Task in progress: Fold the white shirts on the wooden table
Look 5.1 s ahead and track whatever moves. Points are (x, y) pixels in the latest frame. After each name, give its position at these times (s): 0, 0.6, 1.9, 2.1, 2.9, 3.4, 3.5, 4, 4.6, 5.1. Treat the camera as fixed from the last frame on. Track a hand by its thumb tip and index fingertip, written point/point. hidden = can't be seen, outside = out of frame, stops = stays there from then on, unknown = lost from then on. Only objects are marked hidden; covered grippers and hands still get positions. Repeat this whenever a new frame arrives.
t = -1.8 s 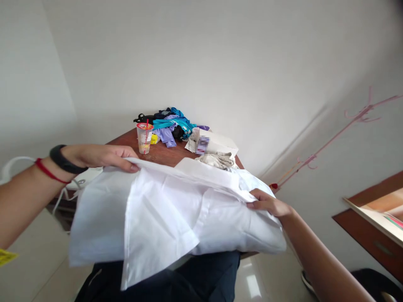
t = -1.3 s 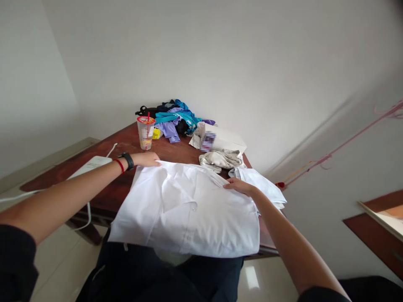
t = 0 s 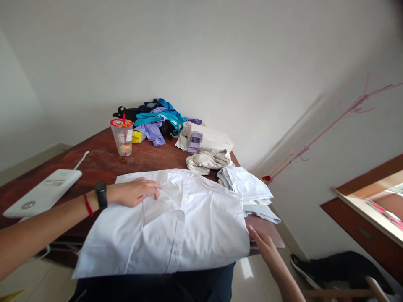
white collared shirt: (173, 225) (175, 226) (166, 209) (166, 207) (147, 208) (135, 224) (135, 223) (138, 226) stops
right hand: (246, 227)/(242, 233) (239, 241)/(239, 217) (147, 227)/(145, 197) (145, 258)/(139, 217) (130, 291)/(116, 255) (146, 209)/(146, 191) (152, 197)/(155, 180) (154, 189)/(153, 180) (150, 195)/(150, 179) (149, 223)/(146, 203)

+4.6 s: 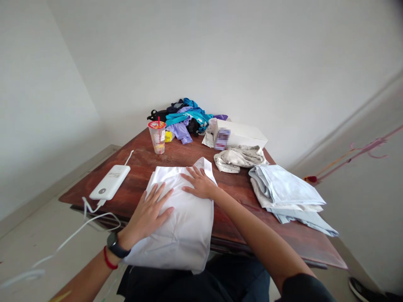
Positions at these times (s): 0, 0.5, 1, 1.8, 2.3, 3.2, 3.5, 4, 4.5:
white collared shirt: (175, 218) (175, 217) (173, 217) (181, 203) (184, 187) (189, 160) stops
pale blue-white collared shirt: (286, 186) (286, 186) (286, 186) (286, 186) (286, 186) (286, 186) (290, 184) (290, 182) (250, 192)
left hand: (172, 208)/(174, 190) (149, 218)/(147, 202) (148, 204)/(138, 189) (170, 170)/(168, 167) unknown
right hand: (183, 189)/(182, 174) (185, 214)/(181, 196) (200, 211)/(193, 208) (235, 189)/(227, 192) (234, 188)/(227, 192) (268, 194)/(271, 185) (279, 198)/(276, 189) (288, 195)/(279, 186) (242, 206)/(232, 199)

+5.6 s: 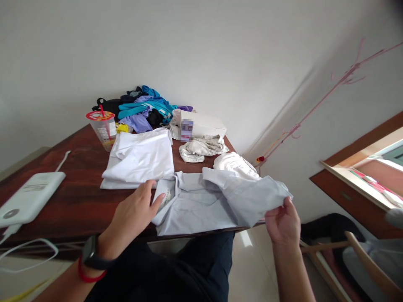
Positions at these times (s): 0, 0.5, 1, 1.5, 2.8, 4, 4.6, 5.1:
pale blue-white collared shirt: (211, 201) (206, 200) (206, 202) (228, 192) (211, 203) (211, 196) (210, 191) (215, 189)
left hand: (166, 195)/(159, 189) (209, 175)/(222, 168) (212, 184)/(221, 180) (255, 152)/(247, 151) (207, 178)/(211, 175) unknown
right hand: (286, 195)/(280, 190) (273, 194)/(265, 187) (268, 199)/(259, 190) (316, 199)/(308, 188) (259, 188)/(260, 181) (246, 183)/(242, 177) (248, 194)/(243, 186) (258, 198)/(252, 191)

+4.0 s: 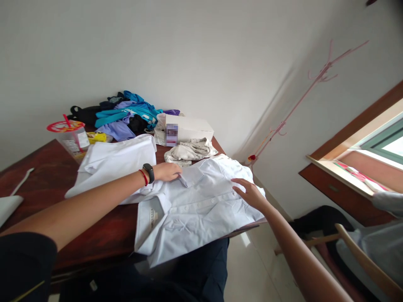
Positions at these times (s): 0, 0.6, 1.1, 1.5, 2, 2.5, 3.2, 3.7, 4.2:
pale blue-white collared shirt: (198, 206) (198, 199) (202, 198) (203, 203) (203, 207) (200, 210) (198, 216) (163, 252) (128, 266)
right hand: (234, 187)/(230, 181) (237, 199)/(232, 191) (248, 202)/(242, 195) (263, 214)/(260, 214) (255, 231)/(249, 222) (204, 210)/(199, 201) (186, 191)/(182, 177) (179, 223)/(176, 197) (173, 234)/(174, 204)

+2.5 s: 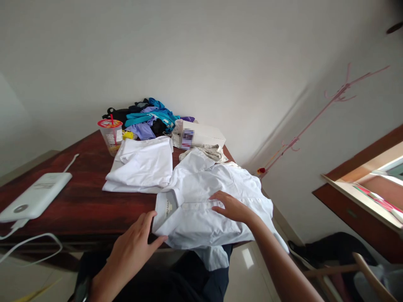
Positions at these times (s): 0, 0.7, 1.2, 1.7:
pale blue-white collared shirt: (211, 206) (209, 210) (182, 229) (156, 233)
left hand: (159, 232)/(157, 215) (158, 236)/(168, 222) (112, 238)/(114, 223) (108, 190)/(115, 185)
right hand: (214, 207)/(209, 200) (197, 189)/(195, 176) (191, 214)/(189, 193) (185, 223)/(186, 198)

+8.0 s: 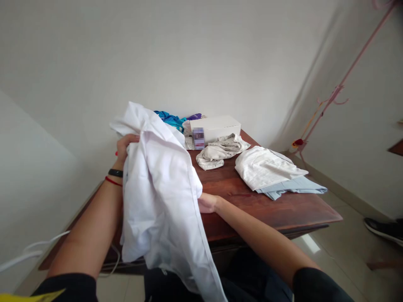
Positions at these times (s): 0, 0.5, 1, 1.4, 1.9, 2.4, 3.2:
white collared shirt: (162, 197) (171, 195) (167, 203) (155, 190) stops
right hand: (184, 192)/(173, 202) (192, 179)/(191, 172) (185, 190)/(186, 176) (191, 189)/(189, 179) (194, 193)/(193, 196) (193, 193)/(193, 197) (208, 175)/(209, 173)

